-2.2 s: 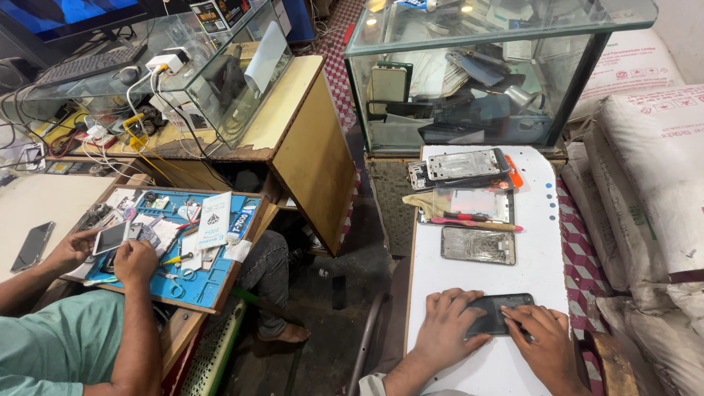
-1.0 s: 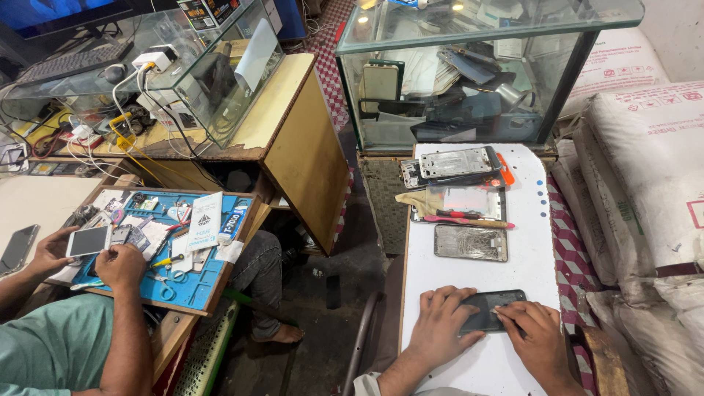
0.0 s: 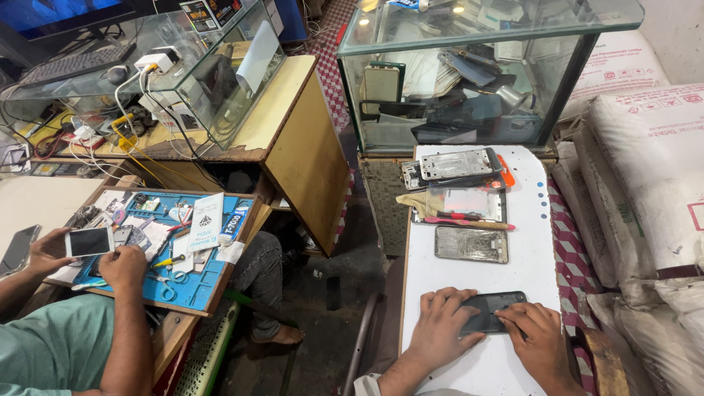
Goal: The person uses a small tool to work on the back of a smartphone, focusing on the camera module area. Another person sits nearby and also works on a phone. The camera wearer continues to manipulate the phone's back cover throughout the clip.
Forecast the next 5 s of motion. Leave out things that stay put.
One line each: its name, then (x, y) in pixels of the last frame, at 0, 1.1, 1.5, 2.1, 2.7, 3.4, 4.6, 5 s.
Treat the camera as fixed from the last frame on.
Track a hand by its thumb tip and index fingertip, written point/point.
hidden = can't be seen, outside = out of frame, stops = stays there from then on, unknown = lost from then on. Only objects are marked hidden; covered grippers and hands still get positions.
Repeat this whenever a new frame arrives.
right hand: (502, 322)/(500, 312) (501, 325)/(500, 319) (506, 325)/(504, 319) (508, 324)/(505, 317) (509, 326)/(504, 318) (514, 327)/(501, 319) (520, 329)/(506, 320) (520, 332)/(504, 324)

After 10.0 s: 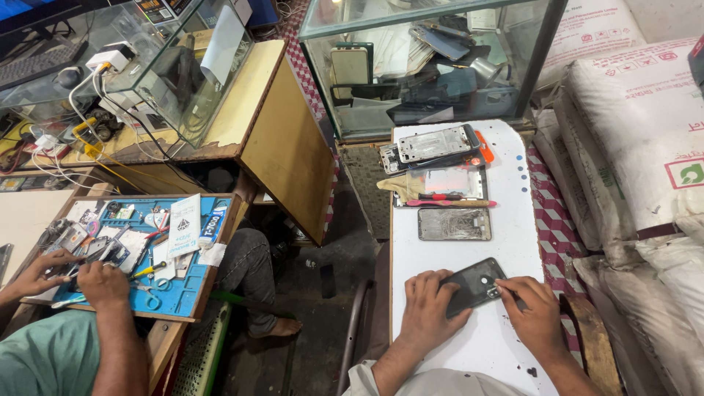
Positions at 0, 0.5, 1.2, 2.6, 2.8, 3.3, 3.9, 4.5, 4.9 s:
black smartphone: (471, 287) (470, 289) (490, 322) (497, 332) (496, 332) (500, 330) (507, 327) stops
small metal tool: (496, 285) (494, 285) hidden (495, 306) (495, 306) (502, 310) (500, 312) (501, 310) (497, 306)
left hand: (467, 313)/(455, 286) (471, 319)/(453, 280) (473, 316)/(467, 291) (478, 343)/(470, 296) (479, 344)/(470, 291) (481, 336)/(469, 298) (479, 342)/(479, 286) (479, 341)/(480, 288) (479, 341)/(480, 296)
right hand: (500, 291)/(498, 281) (499, 288)/(497, 280) (508, 291)/(510, 285) (498, 313)/(499, 305) (499, 312)/(499, 305) (505, 315)/(508, 309) (502, 318)/(506, 315) (504, 314)/(508, 310) (502, 316)/(503, 311)

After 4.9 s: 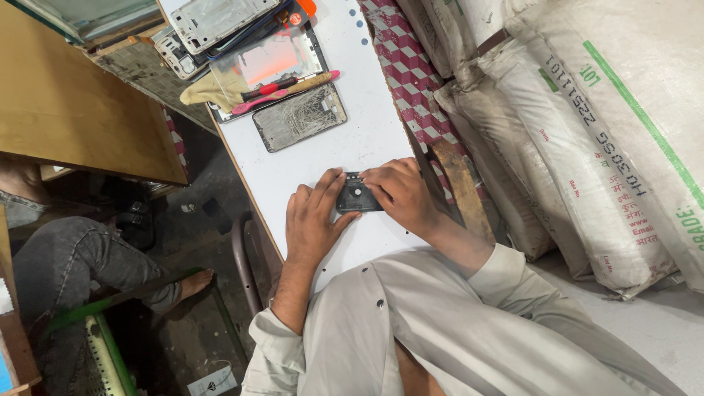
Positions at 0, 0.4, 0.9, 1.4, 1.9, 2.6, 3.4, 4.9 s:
right hand: (370, 185)/(367, 181) (367, 186)/(365, 182) (367, 187)/(364, 181) (381, 171)/(379, 169) (379, 173)/(377, 171) (375, 180)/(376, 175) (361, 189)/(361, 184) (355, 192)/(350, 188)

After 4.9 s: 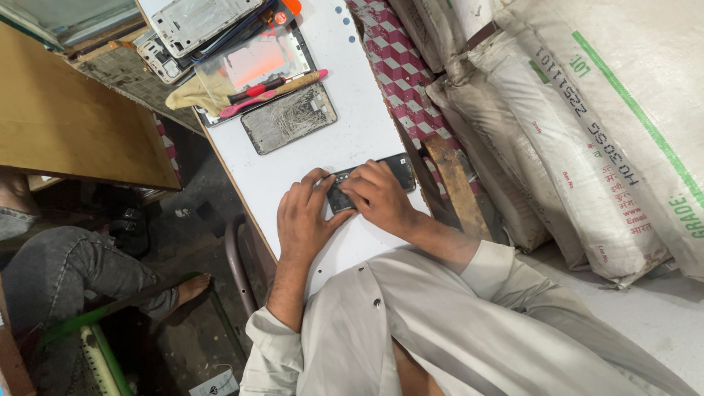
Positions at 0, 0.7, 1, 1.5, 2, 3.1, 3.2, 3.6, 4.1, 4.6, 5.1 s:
right hand: (347, 192)/(341, 188) (359, 187)/(345, 189) (360, 189)/(347, 189) (359, 193)/(349, 197) (368, 190)/(352, 189) (352, 184)/(336, 187) (349, 184)/(334, 185) (345, 185)/(333, 184) (355, 186)/(338, 189) stops

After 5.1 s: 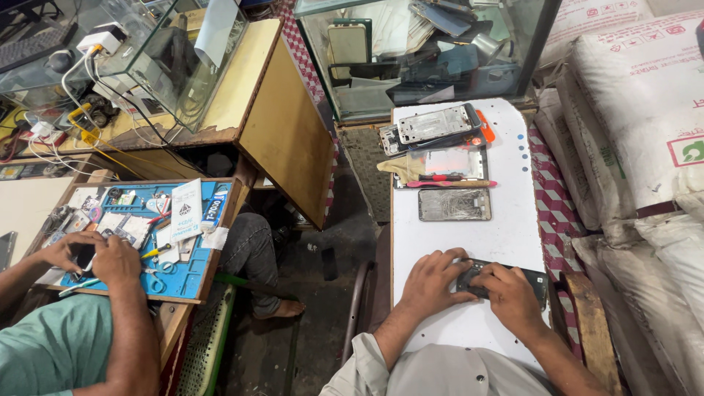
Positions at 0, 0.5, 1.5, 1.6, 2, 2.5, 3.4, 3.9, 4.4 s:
black smartphone: (502, 284) (498, 282) (520, 303) (520, 305) (516, 305) stops
left hand: (474, 302)/(468, 265) (470, 299)/(464, 265) (491, 318)/(490, 280) (489, 320)/(489, 283) stops
right hand: (491, 288)/(474, 283) (489, 287)/(473, 283) (504, 304)/(493, 301) (507, 306)/(495, 298) (502, 307)/(490, 299) stops

